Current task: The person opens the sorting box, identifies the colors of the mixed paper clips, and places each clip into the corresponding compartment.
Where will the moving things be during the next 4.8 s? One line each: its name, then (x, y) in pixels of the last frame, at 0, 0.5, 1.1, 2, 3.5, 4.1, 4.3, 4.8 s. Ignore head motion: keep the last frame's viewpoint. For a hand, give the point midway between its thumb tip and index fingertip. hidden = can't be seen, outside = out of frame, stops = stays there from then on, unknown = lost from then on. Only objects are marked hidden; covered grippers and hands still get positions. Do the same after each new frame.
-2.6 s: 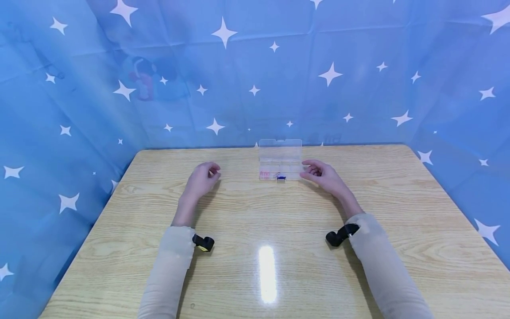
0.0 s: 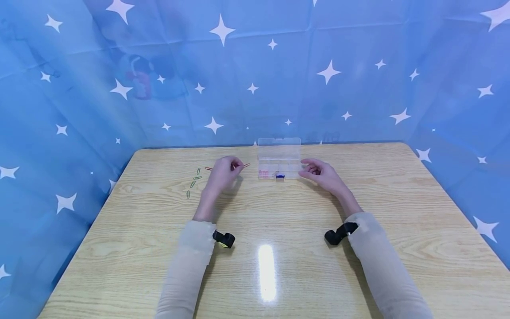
red paper clip: (246, 165) (264, 163) (274, 167) (276, 173) hidden hidden hidden hidden
left hand: (249, 167) (267, 165) (276, 168) (273, 167) (227, 166) (215, 168) stops

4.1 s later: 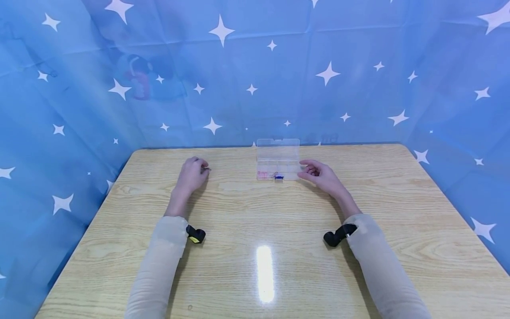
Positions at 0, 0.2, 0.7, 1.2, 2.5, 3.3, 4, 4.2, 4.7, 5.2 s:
red paper clip: (208, 169) (208, 169) (209, 170) (215, 167) (258, 165) (273, 169) (274, 172) (273, 172) (273, 172) hidden
left hand: (214, 169) (212, 170) (211, 171) (218, 169) (260, 166) (275, 168) (278, 168) (277, 168) (270, 169) (254, 172)

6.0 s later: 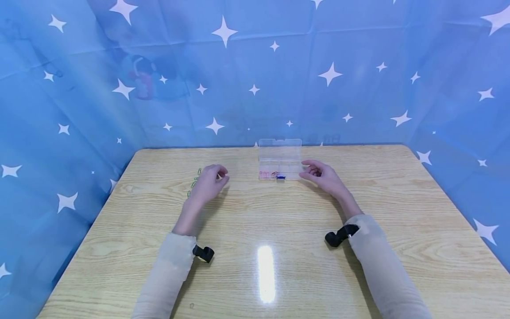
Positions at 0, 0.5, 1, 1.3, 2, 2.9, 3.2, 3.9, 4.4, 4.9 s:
green paper clip: (189, 194) (189, 194) (189, 194) (189, 194) (191, 190) (207, 179) (215, 175) (241, 165) (254, 162) (264, 161)
left hand: (234, 176) (217, 177) (201, 180) (197, 187) (193, 192) (210, 180) (216, 177) (243, 167) (255, 164) (265, 162)

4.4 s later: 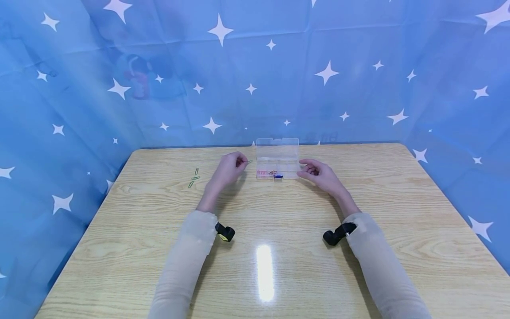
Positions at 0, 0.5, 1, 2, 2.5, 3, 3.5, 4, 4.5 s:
green paper clip: (251, 161) (261, 161) (264, 163) hidden hidden hidden hidden hidden hidden
left hand: (252, 163) (263, 161) (267, 161) (254, 165) (242, 169) (230, 170) (211, 171) (196, 178) (195, 183)

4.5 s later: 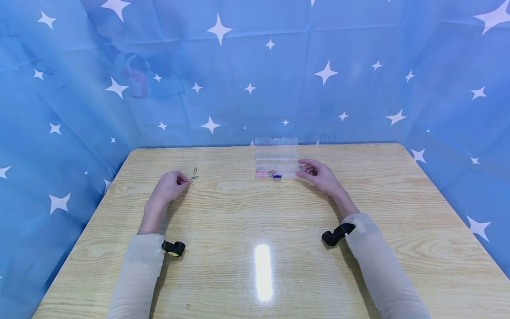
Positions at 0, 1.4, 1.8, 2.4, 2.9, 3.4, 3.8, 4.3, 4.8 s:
green paper clip: (190, 183) (220, 168) (235, 165) (251, 161) (261, 160) (262, 163) hidden hidden hidden
left hand: (194, 183) (222, 169) (237, 167) (252, 162) (263, 161) (264, 162) (263, 164) (252, 167) (236, 168)

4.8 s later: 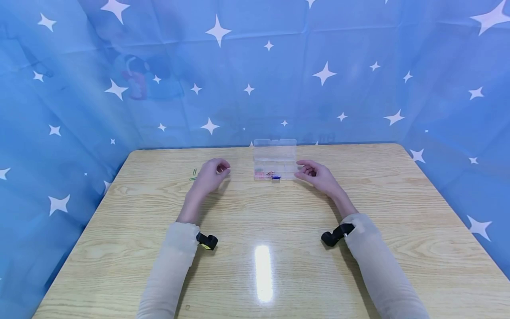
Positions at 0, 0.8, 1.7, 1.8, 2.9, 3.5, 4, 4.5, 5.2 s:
green paper clip: (193, 179) hidden (194, 178) (194, 178) (200, 173) (221, 167) (239, 164) (252, 161) (261, 161)
left hand: (235, 169) (208, 172) (196, 178) (196, 178) (201, 174) (222, 168) (241, 165) (253, 163) (263, 162)

